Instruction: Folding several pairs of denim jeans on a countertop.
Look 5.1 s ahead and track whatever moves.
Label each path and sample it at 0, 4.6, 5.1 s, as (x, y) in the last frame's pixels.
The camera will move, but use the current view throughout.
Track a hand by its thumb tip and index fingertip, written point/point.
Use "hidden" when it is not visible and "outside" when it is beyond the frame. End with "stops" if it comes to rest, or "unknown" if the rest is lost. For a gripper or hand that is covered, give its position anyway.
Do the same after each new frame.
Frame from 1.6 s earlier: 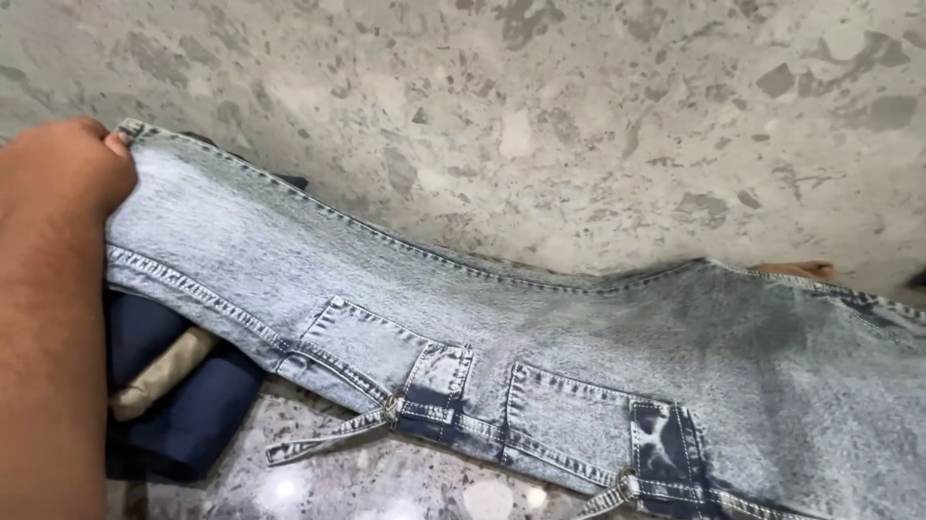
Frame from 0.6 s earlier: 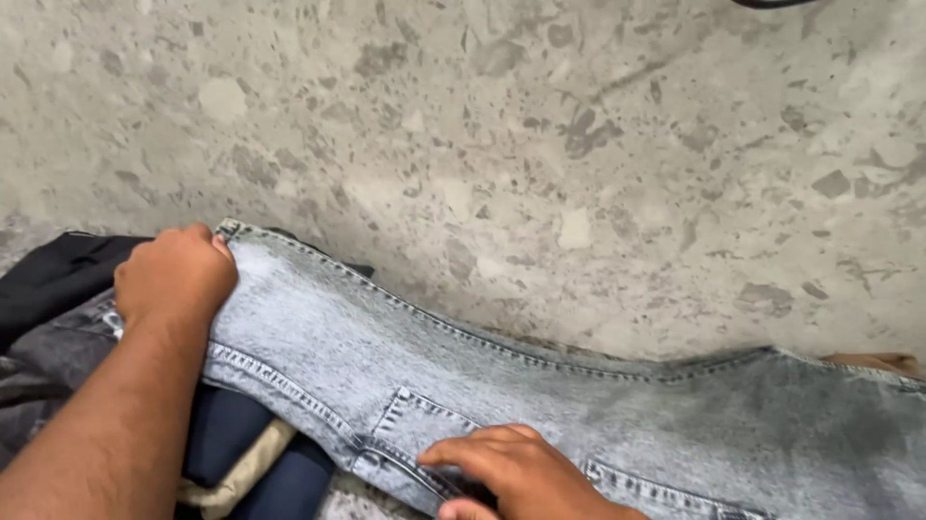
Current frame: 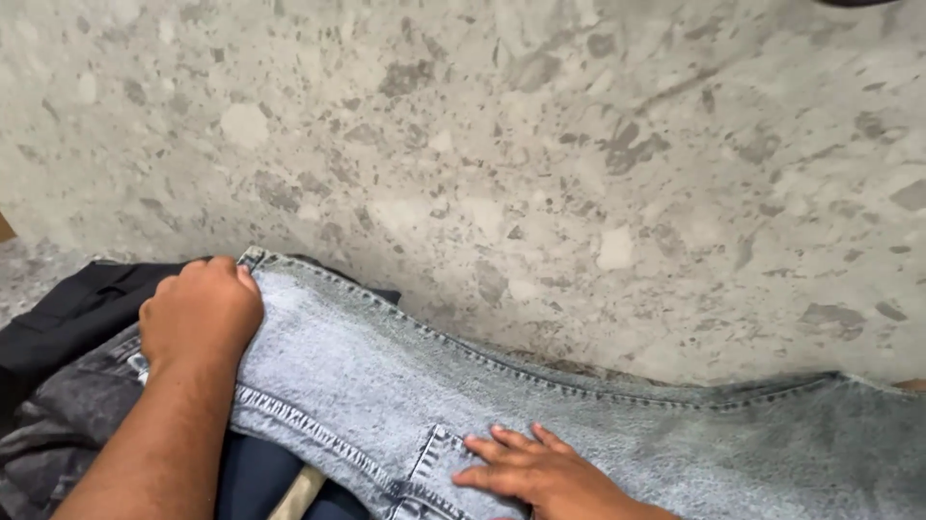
light blue acid-wash cargo jeans: (637, 465) (582, 445) (560, 447)
left hand: (241, 271)/(230, 279) (314, 299)/(306, 293) (197, 260)/(170, 292)

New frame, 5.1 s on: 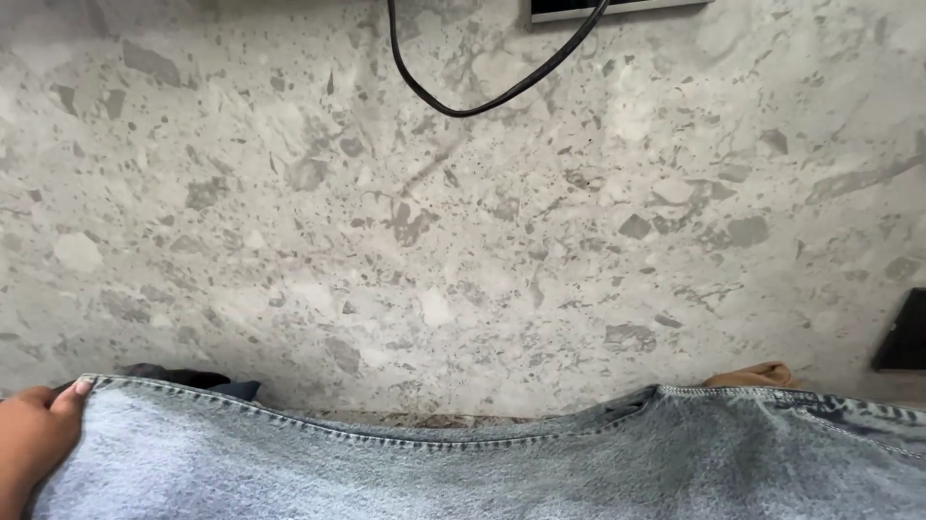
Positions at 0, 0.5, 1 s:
light blue acid-wash cargo jeans: (499, 484) (468, 499) (502, 494)
left hand: (85, 380)/(61, 418) (288, 447)/(276, 402) outside/(707, 442)

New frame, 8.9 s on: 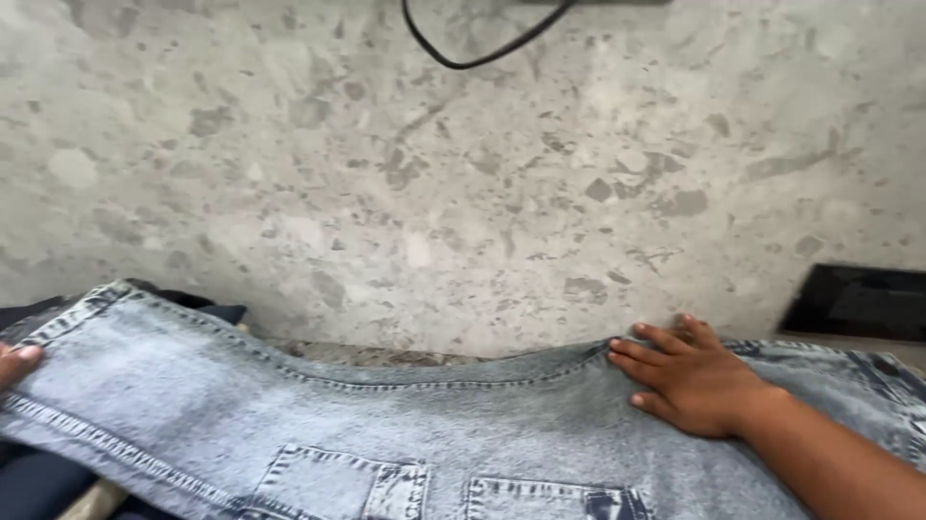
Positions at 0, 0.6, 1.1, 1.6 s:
left hand: (49, 343)/(36, 368) (45, 369)/(27, 393) (18, 374)/(18, 405) outside
right hand: (632, 398)/(607, 350) (592, 398)/(584, 378) (462, 394)/(465, 387) (461, 384)/(471, 375)

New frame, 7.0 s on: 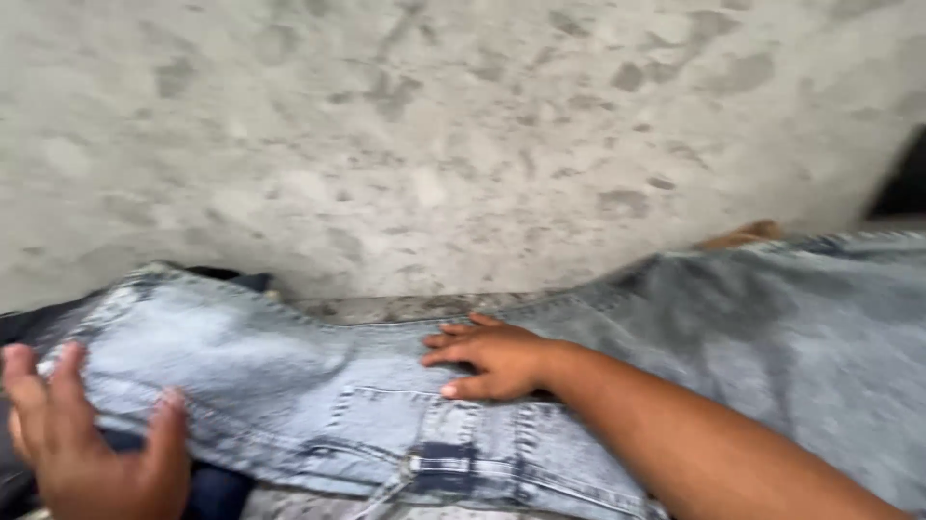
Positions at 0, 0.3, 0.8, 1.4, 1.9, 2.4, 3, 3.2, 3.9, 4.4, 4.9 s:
light blue acid-wash cargo jeans: (528, 404) (529, 396) (530, 396) (621, 368) (646, 368) (668, 371) (532, 393) (530, 395) (525, 358) (526, 363) (523, 366)
left hand: (147, 394)/(60, 377) (50, 378)/outside (77, 367)/(57, 374) (435, 395)/(437, 372) (461, 471)/(454, 402) (484, 443)/(472, 412) (208, 341)/(187, 318) (319, 360)/(304, 324) (282, 324)/(254, 304) (160, 325)/(137, 335) (129, 368)/(64, 391)
right hand: (449, 400)/(424, 364) (448, 400)/(425, 368) (447, 396)/(426, 367) (476, 284)/(455, 280) (464, 338)/(456, 312) (458, 325)/(453, 302) (463, 303)/(449, 299) (455, 354)/(442, 326) (465, 384)/(454, 342) (469, 386)/(449, 356) (469, 390)/(449, 365)

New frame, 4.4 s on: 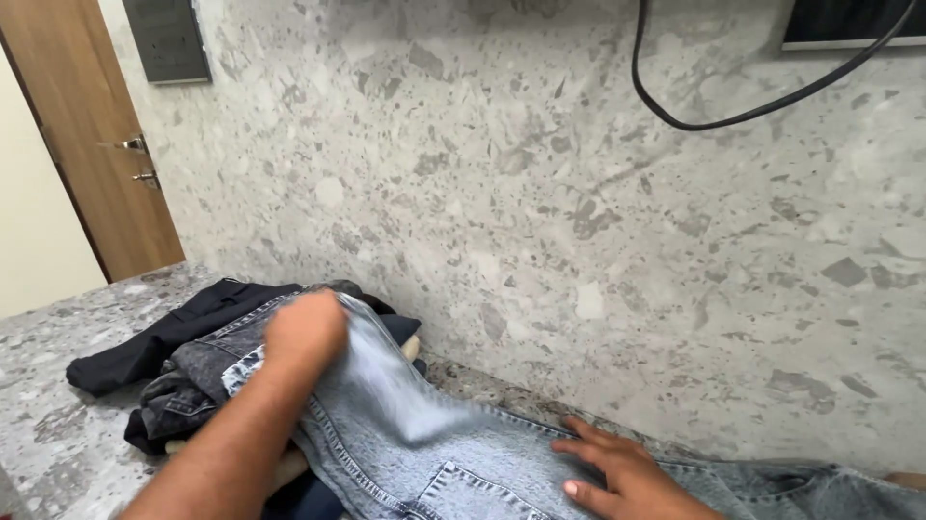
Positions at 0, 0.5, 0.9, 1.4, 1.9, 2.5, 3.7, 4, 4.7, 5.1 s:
light blue acid-wash cargo jeans: (637, 494) (633, 496) (628, 486) (634, 490) (632, 485) (627, 471) outside outside outside (648, 514)
left hand: (346, 316)/(327, 316) (318, 341)/(272, 338) (296, 339)/(271, 336) (341, 367)/(296, 367) (276, 349)/(272, 315) (338, 312)/(312, 302) (508, 426)/(495, 389) (505, 427)/(495, 388) (502, 418)/(499, 392) (493, 420)/(491, 396)
right hand: (568, 487)/(554, 447) (569, 492)/(552, 456) (572, 485)/(558, 453) (571, 489)/(558, 454) (570, 484)/(557, 450) (565, 480)/(554, 445) outside/(770, 514) outside outside/(900, 480) outside/(801, 497)

